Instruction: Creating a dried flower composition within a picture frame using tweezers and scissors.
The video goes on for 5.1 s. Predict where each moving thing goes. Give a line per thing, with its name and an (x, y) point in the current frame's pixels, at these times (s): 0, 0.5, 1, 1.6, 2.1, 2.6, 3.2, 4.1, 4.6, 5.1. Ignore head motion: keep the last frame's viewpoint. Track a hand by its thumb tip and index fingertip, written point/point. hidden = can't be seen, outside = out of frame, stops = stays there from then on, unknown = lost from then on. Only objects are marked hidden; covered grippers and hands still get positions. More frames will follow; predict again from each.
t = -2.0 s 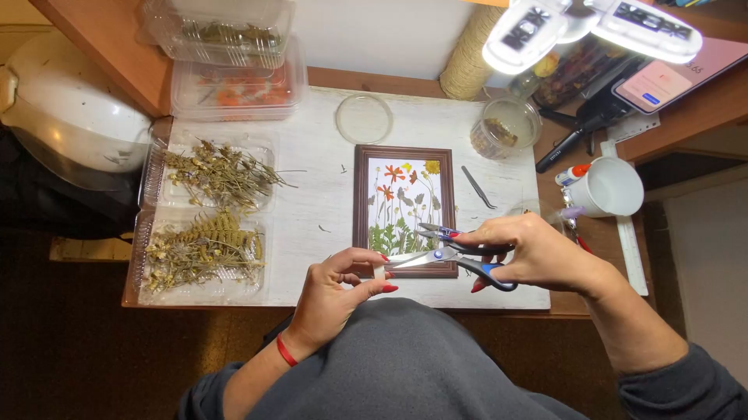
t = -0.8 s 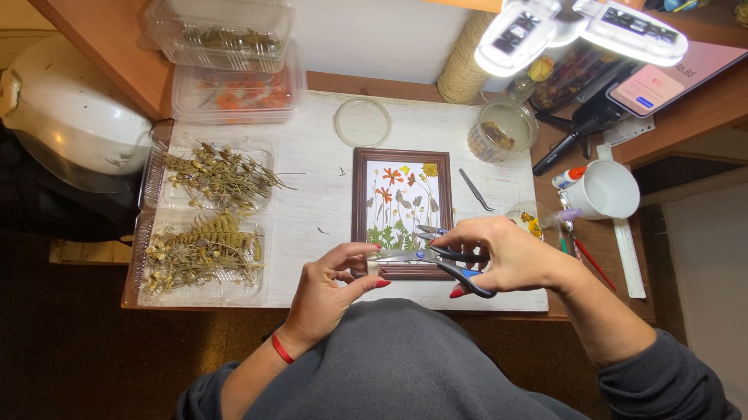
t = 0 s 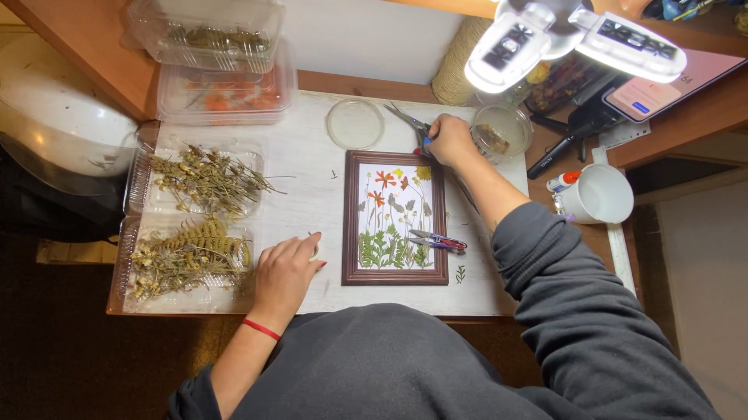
small piece of masking tape: hidden (352, 247) (371, 222) hidden hidden hidden hidden (373, 243) hidden hidden
left hand: (323, 265)/(318, 236) (329, 263)/(355, 242) (357, 264)/(374, 227) (380, 281)/(389, 241) (380, 284)/(388, 243) (364, 271)/(386, 243) (362, 270)/(382, 242) (349, 263)/(369, 240) (276, 228)/(307, 207) (297, 230)/(331, 217)
right hand: (429, 144)/(435, 136) (431, 149)/(434, 138) (402, 226)/(387, 226) (407, 251)/(386, 245) (408, 251)/(385, 245) (404, 251)/(383, 246) (399, 250)/(379, 244) (387, 246)/(372, 244) (346, 261)/(341, 255) (440, 269)/(443, 266)

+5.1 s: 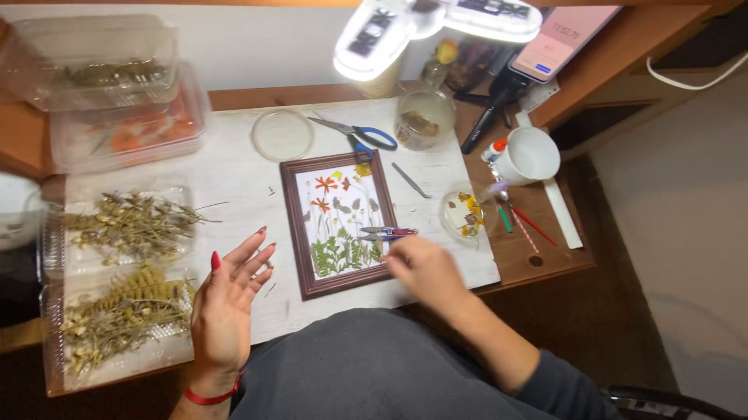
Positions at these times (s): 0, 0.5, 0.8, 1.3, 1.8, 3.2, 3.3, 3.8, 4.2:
curved metal tweezers: (409, 181) (409, 181) (392, 170) (396, 163) (342, 241) (335, 239) (335, 239) (334, 236) (344, 230)
left hand: (218, 261)/(257, 238) (271, 259)/(309, 244) (252, 269)/(296, 248) (241, 264)/(300, 242) (204, 261)/(218, 238) (238, 265)/(250, 241) (239, 265)/(250, 242) (240, 264)/(254, 240) (285, 254)/(274, 229)
right hand: (387, 260)/(390, 256) (412, 190)/(414, 183) (406, 177)/(407, 171) (412, 163)/(414, 160) (415, 184)/(419, 184) (337, 241)/(349, 235) (337, 241)/(349, 236) (337, 240)/(349, 237) (348, 226)/(357, 226)

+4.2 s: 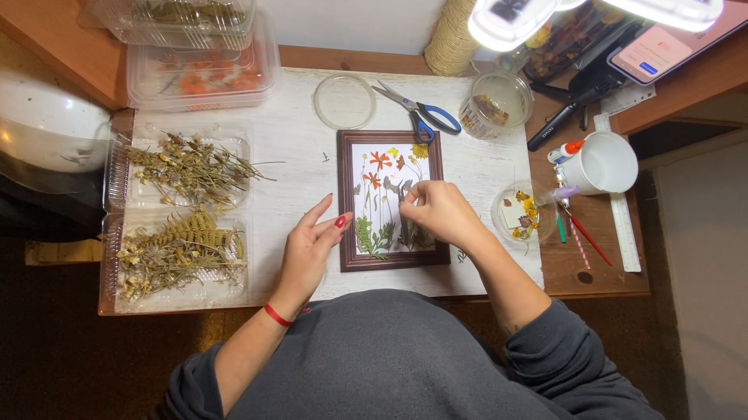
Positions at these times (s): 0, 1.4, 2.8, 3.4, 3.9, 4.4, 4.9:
curved metal tweezers: (402, 210) (395, 210) (401, 208) (446, 201) (422, 203) (433, 203) (422, 205)
left hand: (339, 222)/(330, 195) (394, 229)/(393, 192) (393, 226)/(393, 196) (394, 226)/(385, 192) (394, 227)/(386, 190) (376, 224)/(370, 190) (351, 228)/(345, 196)
right hand: (405, 207)/(412, 209) (398, 207)/(407, 212) (413, 188)/(410, 203) (455, 186)/(439, 195) (410, 217)/(405, 214) (422, 209)/(424, 213) (410, 219)/(414, 224)

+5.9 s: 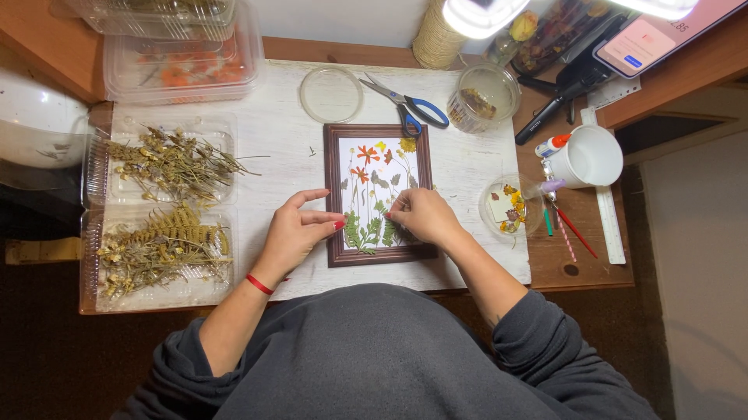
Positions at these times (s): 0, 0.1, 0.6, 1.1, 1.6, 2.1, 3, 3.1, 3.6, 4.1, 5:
curved metal tweezers: (406, 197) (405, 198) (394, 197) (382, 197) (370, 197) (363, 199) (362, 200) (362, 200) (363, 200) (388, 206) (455, 224)
left hand: (335, 224)/(330, 193) (335, 226)/(329, 195) (347, 259)/(357, 236) (345, 259)/(356, 238) (346, 263)/(357, 236) (352, 273)/(358, 241) (357, 271)/(371, 249) (357, 271)/(371, 249) (358, 272)/(371, 248) (305, 227)/(326, 213) (330, 232)/(383, 225)
right hand: (391, 216)/(398, 215) (390, 217)/(398, 214) (383, 217)/(385, 214) (377, 221)/(382, 217) (376, 217)/(376, 212) (374, 212)/(374, 207) (370, 211)/(373, 206) (369, 211)/(373, 206) (372, 214)/(370, 201) (432, 206)/(418, 188) (465, 213)/(449, 203)

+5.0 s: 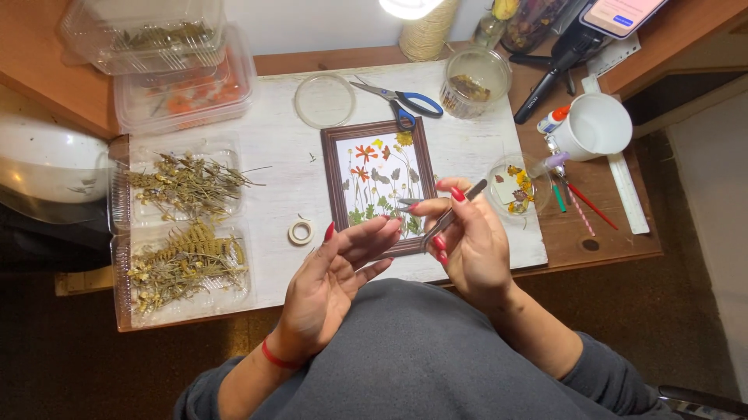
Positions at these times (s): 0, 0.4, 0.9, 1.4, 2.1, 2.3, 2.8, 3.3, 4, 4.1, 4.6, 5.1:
curved metal tweezers: (456, 210) (454, 215) (451, 213) (451, 215) (435, 242) (438, 289) (430, 285) (427, 283) (434, 279) (434, 279) (450, 252) (440, 206)
left hand: (329, 231)/(383, 219) (328, 233)/(384, 223) (335, 237)/(387, 225) (340, 238)/(389, 229) (326, 231)/(390, 221) (303, 228)/(395, 222) (291, 229)/(396, 222) (289, 231)/(395, 222) (291, 232)/(393, 222) (292, 233)/(393, 223) (296, 233)/(396, 223) (305, 265)/(385, 216)
right hand: (465, 198)/(447, 190) (441, 225)/(436, 206) (428, 226)/(429, 210) (427, 228)/(428, 213) (418, 244)/(429, 226) (402, 265)/(410, 252) (408, 262)/(407, 249) (410, 260)/(407, 249) (405, 256)/(407, 246) (406, 254)/(408, 244) (419, 234)/(426, 231) (418, 225)/(414, 218)

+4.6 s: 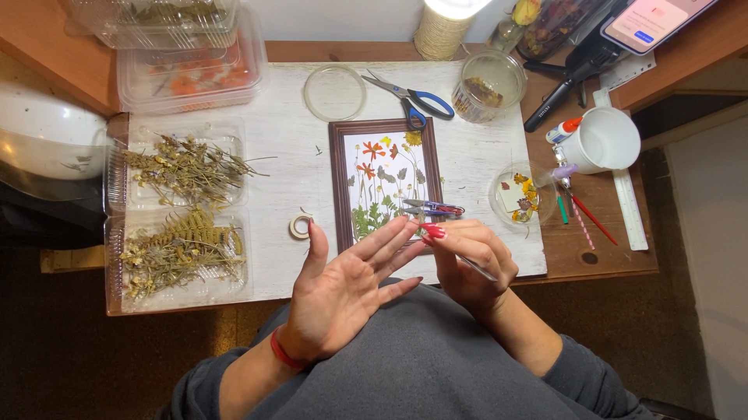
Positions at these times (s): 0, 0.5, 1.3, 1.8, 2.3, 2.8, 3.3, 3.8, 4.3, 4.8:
curved metal tweezers: (462, 255) (452, 208) (448, 231) (453, 240) (458, 232) (458, 235) (497, 227) (464, 233) (439, 241) (440, 251)
left hand: (308, 226)/(406, 221) (320, 260)/(398, 214) (328, 267)/(400, 219) (332, 269)/(403, 218) (331, 260)/(404, 216) (325, 259)/(401, 216) (312, 239)/(399, 215) (311, 235)/(392, 213) stops
right hand: (430, 234)/(439, 232) (430, 226)/(425, 218) (416, 229)/(414, 224) (418, 230)/(417, 224) (418, 233)/(415, 227) (421, 230)/(424, 220) (483, 217)/(448, 227) (428, 224)/(423, 208) (419, 229)/(418, 216) (412, 235)/(413, 223)

